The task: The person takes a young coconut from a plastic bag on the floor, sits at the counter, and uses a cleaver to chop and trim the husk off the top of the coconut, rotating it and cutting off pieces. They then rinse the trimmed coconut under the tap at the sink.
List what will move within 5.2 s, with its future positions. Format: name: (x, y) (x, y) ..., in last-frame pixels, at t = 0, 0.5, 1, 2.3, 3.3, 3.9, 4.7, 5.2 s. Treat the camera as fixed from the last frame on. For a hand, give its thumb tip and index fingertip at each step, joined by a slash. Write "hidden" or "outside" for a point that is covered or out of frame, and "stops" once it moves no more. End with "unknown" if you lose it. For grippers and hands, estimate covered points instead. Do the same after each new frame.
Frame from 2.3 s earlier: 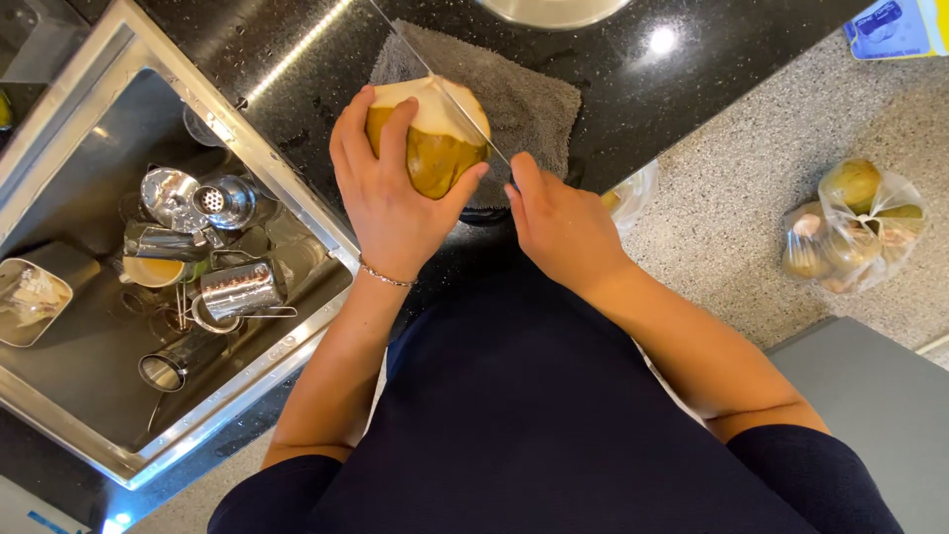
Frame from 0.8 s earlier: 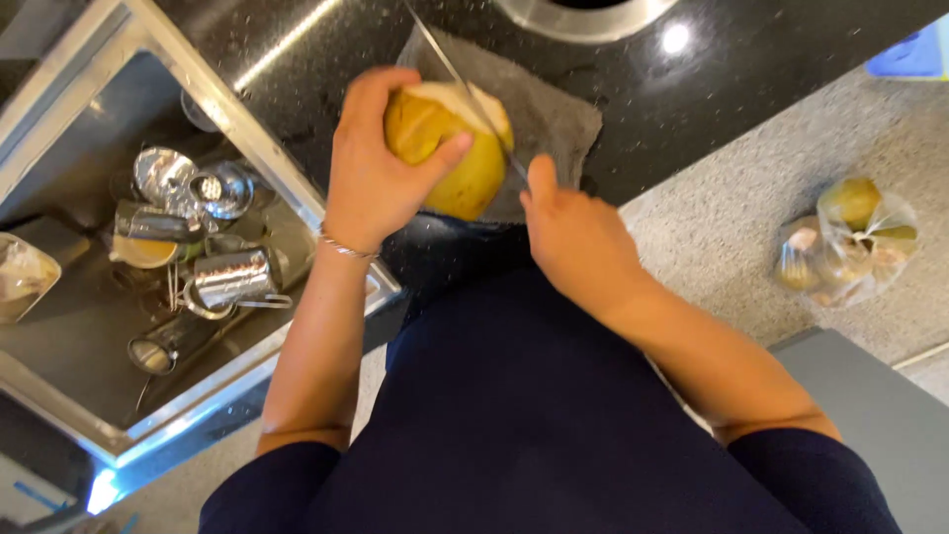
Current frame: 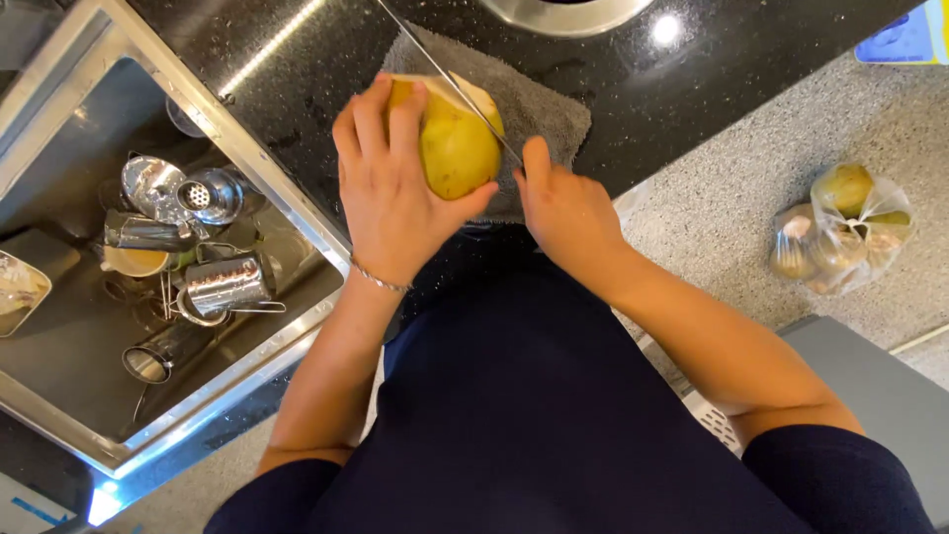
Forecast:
young green coconut: (442, 136) (445, 141) (451, 128) (393, 184) (429, 148) (428, 143) (433, 139) (441, 138)
large black-handled knife: (467, 99) (475, 104) (487, 98) (534, 105) (472, 125) (464, 109) (470, 103) (483, 106)
left hand: (483, 187)/(418, 92) (482, 187)/(418, 89) (477, 185)/(420, 78) (428, 257)/(334, 190) (483, 195)/(405, 110) (477, 191)/(405, 102) (471, 184)/(399, 69) (458, 177)/(373, 56)
right hand: (516, 179)/(537, 170) (525, 183)/(547, 168) (518, 161)/(536, 117) (555, 199)/(568, 170) (521, 218)/(533, 201) (505, 198)/(518, 177) (505, 182)/(523, 161) (507, 174)/(525, 154)

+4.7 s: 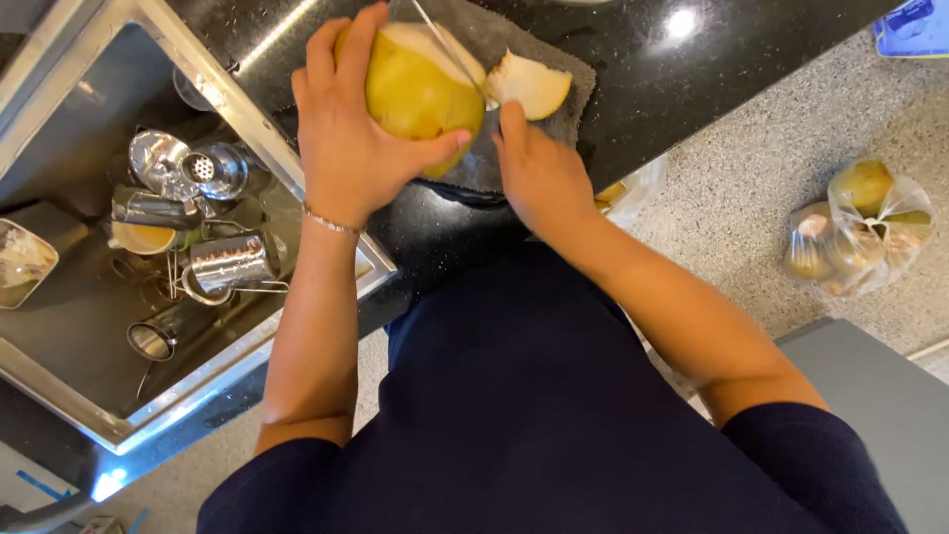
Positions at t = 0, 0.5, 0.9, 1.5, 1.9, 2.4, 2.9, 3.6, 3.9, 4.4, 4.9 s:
young green coconut: (415, 92) (424, 92) (408, 99) (419, 126) (434, 112) (428, 114) (426, 111) (432, 105) (435, 95) (451, 112) (433, 101)
large black-handled knife: (457, 59) (470, 64) (469, 58) (521, 68) (518, 67) (463, 78) (461, 83) (465, 74) (478, 84) (481, 81) (481, 90)
left hand: (456, 141)/(377, 15) (443, 135)/(350, 3) (419, 151)/(338, 5) (442, 199)/(360, 75) (471, 172)/(405, 72) (482, 152)/(398, 74) (481, 153)/(399, 80) (485, 142)/(407, 67) (477, 138)/(404, 61) (482, 134)/(411, 60) (464, 108)/(402, 41)
right hand: (495, 144)/(512, 120) (497, 136)/(514, 114) (491, 131)/(508, 110) (519, 120)/(511, 99) (518, 132)/(511, 112) (518, 178)/(535, 165) (524, 197)/(542, 184) (510, 162)/(525, 149) (526, 171)/(540, 159) (522, 159)/(540, 136) (518, 158)/(551, 154)

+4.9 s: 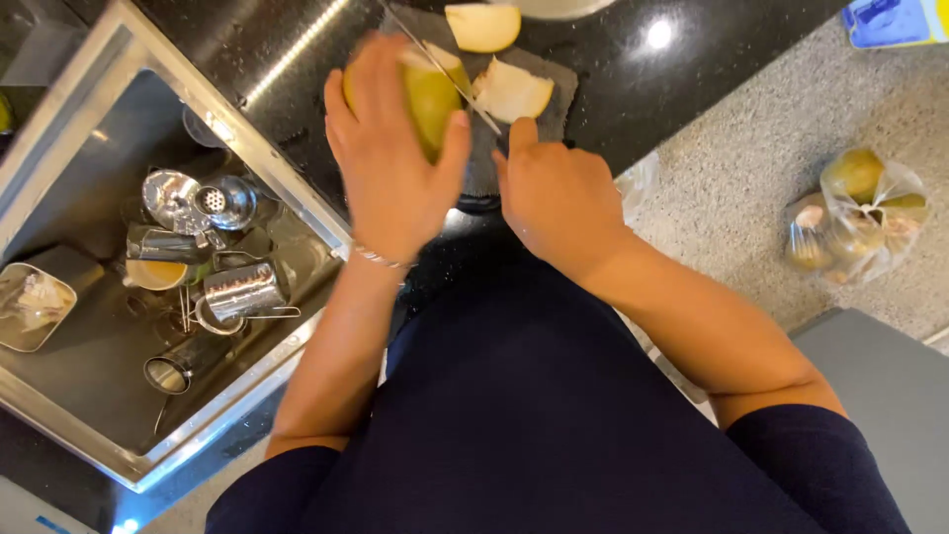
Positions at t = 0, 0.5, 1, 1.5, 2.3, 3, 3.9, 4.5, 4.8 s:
young green coconut: (408, 98) (420, 98) (415, 91) (393, 141) (401, 121) (401, 119) (389, 124) (403, 223) (440, 207)
large black-handled knife: (457, 86) (458, 92) (456, 76) (592, 88) (463, 93) (453, 94) (487, 121) (604, 190) (596, 210)
left hand: (440, 105)/(373, 38) (446, 91)/(393, 36) (448, 108)/(385, 51) (441, 213)/(346, 145) (465, 158)/(373, 94) (462, 149)/(377, 89) (428, 152)/(347, 94) (441, 277)/(330, 222) (472, 257)/(363, 192)
right hand: (497, 154)/(530, 148) (499, 136)/(530, 131) (505, 136)/(535, 124) (584, 147)/(584, 129) (502, 178)/(516, 162) (492, 178)/(506, 167) (498, 153)/(514, 131) (598, 194)/(608, 184) (602, 198)/(598, 184)

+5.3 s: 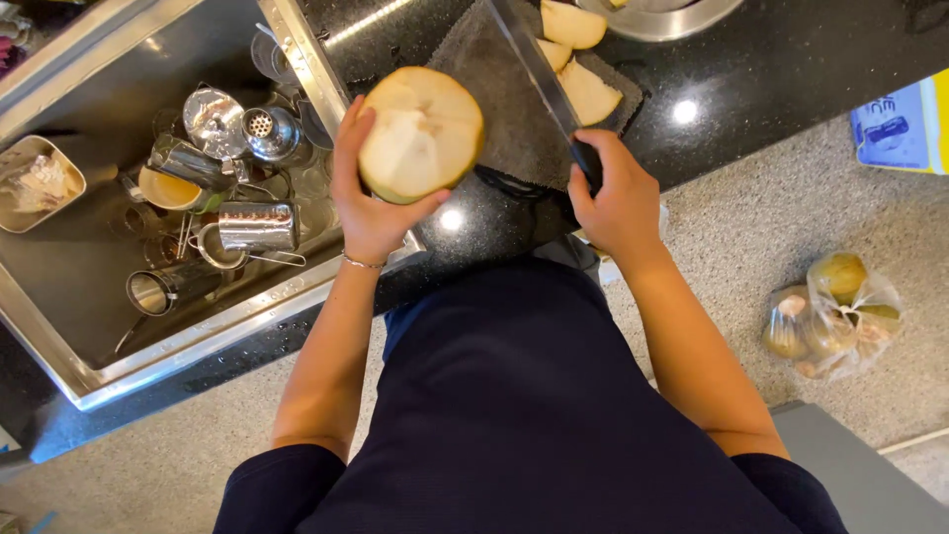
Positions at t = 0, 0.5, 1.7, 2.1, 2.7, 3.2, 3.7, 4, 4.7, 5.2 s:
young green coconut: (420, 133) (341, 160) (252, 184) (273, 61) (347, 55) (351, 56) (345, 50) (328, 56) (267, 57) (295, 51)
large black-handled knife: (544, 82) (502, 80) (447, 84) stops
left hand: (448, 195)/(374, 116) (266, 213)/(327, 149) (209, 207)/(237, 188) (237, 64)/(227, 59) outside/(266, 8) (278, 27)/(273, 52) (289, 51)/(294, 42) (256, 47)/(290, 40) (213, 72)/(212, 46) (274, 66)/(250, 39)
right hand: (574, 166)/(581, 137) (587, 131)/(591, 123) (229, 37)/outside (302, 2)/(282, 39) (391, 28)/(358, 14) (396, 30)/(361, 15) (393, 21)/(354, 8) (363, 23)/(334, 7) (273, 0)/(269, 4) (341, 20)/outside

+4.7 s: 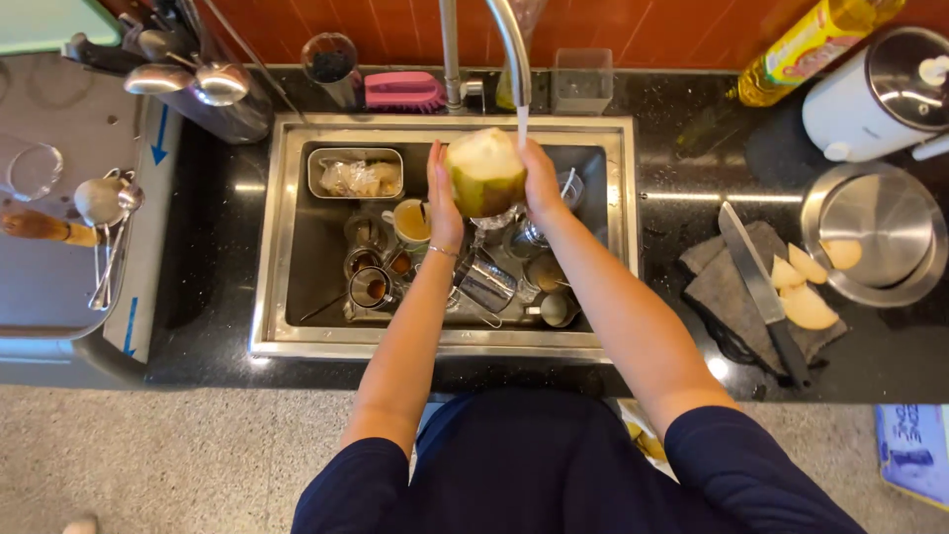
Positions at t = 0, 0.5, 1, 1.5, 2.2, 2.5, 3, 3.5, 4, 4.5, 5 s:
young green coconut: (485, 172) (524, 180) (509, 203) (520, 214) (511, 232) (460, 215) (415, 266) outside outside outside outside
left hand: (444, 168)/(443, 147) (509, 188)/(485, 158) (515, 242)/(483, 176) (535, 254)/(502, 194) (508, 272)/(503, 231) (446, 241)/(458, 210) (435, 260)/(438, 240) (95, 224)/(75, 161) outside outside/(19, 313) outside
right hand: (520, 142)/(504, 138) (571, 177)/(565, 153) (571, 240)/(573, 201) (610, 192)/(560, 185) (593, 226)/(568, 183) (584, 205)/(586, 208) (478, 297)/(515, 211) (180, 221)/(236, 123) outside (4, 315)/outside outside

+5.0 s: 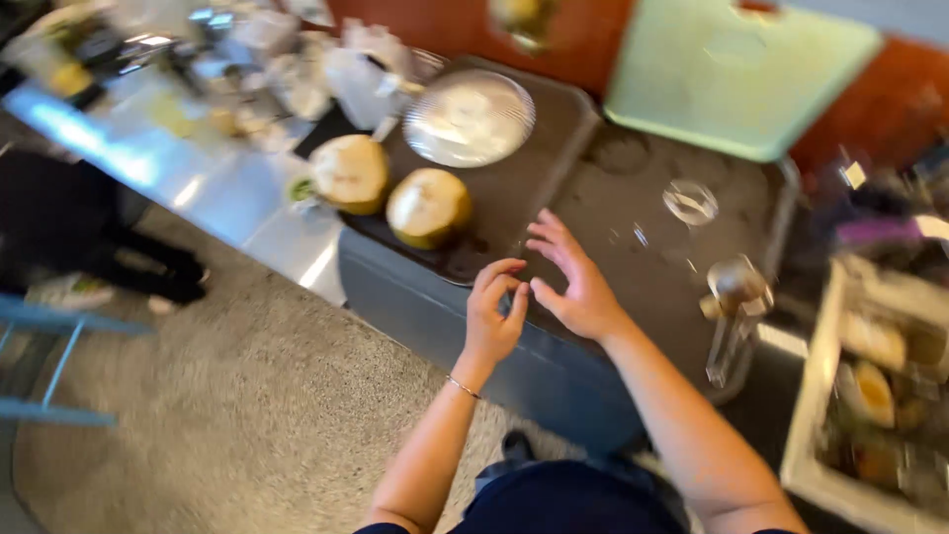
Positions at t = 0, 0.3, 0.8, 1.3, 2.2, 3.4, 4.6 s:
left hand: (527, 289)/(523, 283) (711, 454)/(728, 441) outside outside outside outside outside
right hand: (539, 280)/(535, 239) (784, 416)/(800, 395) outside outside outside outside outside

